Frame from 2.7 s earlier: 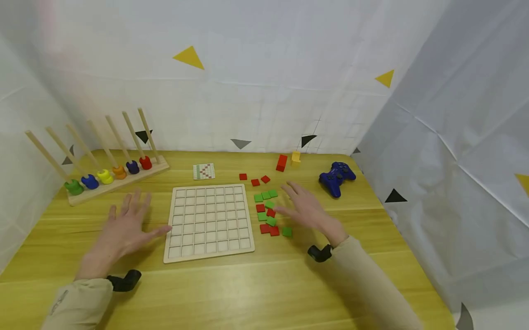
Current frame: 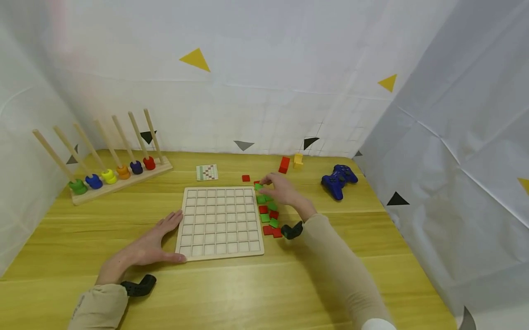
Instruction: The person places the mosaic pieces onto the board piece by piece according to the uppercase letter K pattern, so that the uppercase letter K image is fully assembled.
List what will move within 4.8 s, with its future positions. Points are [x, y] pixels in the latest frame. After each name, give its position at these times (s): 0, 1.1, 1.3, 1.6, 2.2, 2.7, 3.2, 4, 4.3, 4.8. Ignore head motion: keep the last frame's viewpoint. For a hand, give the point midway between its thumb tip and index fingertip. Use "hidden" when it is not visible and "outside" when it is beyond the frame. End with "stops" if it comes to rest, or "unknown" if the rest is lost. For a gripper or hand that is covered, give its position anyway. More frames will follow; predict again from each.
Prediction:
green square tile: [258, 187] [203, 193] stops
right hand: [265, 189] [209, 193] [209, 193] [207, 194] [208, 193] [208, 193] [210, 191] [234, 190] [253, 189] [268, 188]

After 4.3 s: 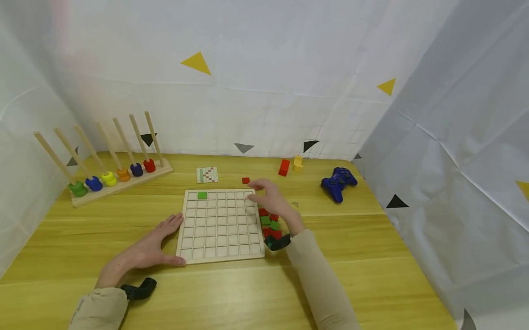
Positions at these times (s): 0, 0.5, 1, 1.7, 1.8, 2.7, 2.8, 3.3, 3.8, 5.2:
green square tile: [269, 199] [269, 199] [269, 199] [269, 199] [269, 199] [271, 198] [271, 197] [267, 194] [240, 195] [201, 205]
right hand: [253, 191] [268, 190] [274, 196] [274, 200] [275, 201] [277, 199] [277, 198] [273, 195] [246, 197] [206, 206]

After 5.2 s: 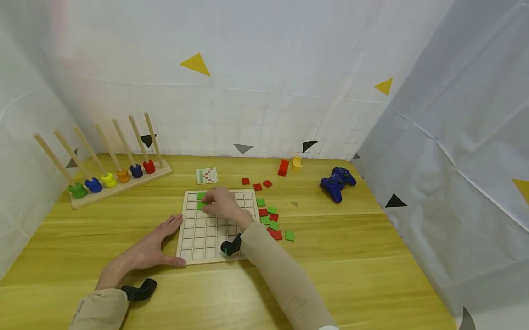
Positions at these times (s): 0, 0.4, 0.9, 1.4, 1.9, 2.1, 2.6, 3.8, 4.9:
right hand: [206, 206] [206, 205] [206, 205] [208, 204] [209, 204] [210, 205] [218, 205] [280, 204] [279, 211]

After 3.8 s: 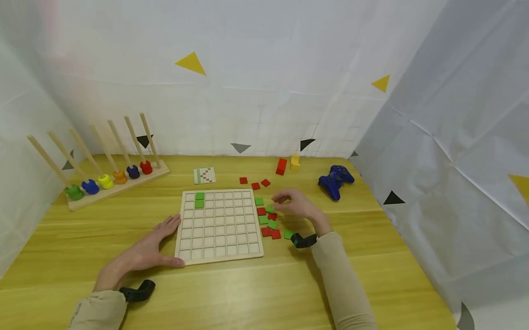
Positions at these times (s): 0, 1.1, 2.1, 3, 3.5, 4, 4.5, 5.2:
green square tile: [270, 209] [270, 209] [271, 205] [261, 204] [228, 207] [202, 210] stops
right hand: [278, 203] [277, 210] [277, 207] [267, 205] [233, 209] [208, 211] [207, 212] [205, 215]

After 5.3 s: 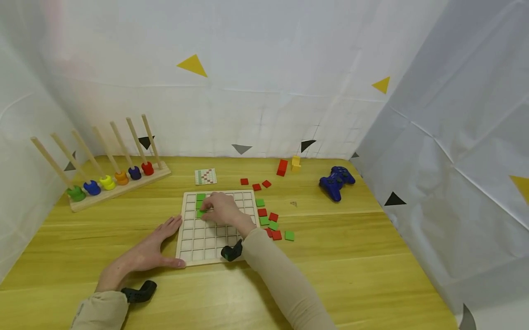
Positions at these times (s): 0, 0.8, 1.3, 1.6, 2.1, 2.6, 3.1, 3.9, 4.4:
right hand: [206, 215] [205, 215] [207, 214] [209, 215] [227, 208] [256, 196] [266, 198] [266, 202] [267, 203]

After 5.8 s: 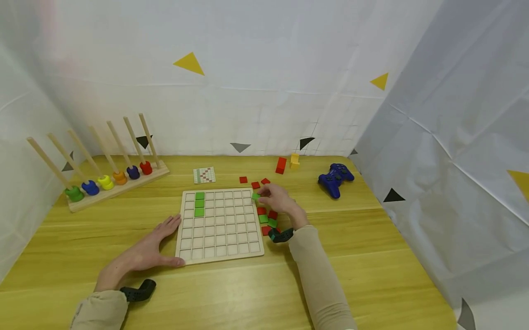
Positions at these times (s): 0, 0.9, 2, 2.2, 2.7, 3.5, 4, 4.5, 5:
green square tile: [255, 196] [219, 204] [200, 222] stops
right hand: [262, 197] [225, 205] [205, 222] [205, 224] [204, 222] [206, 221] [210, 219] [243, 208] [266, 212]

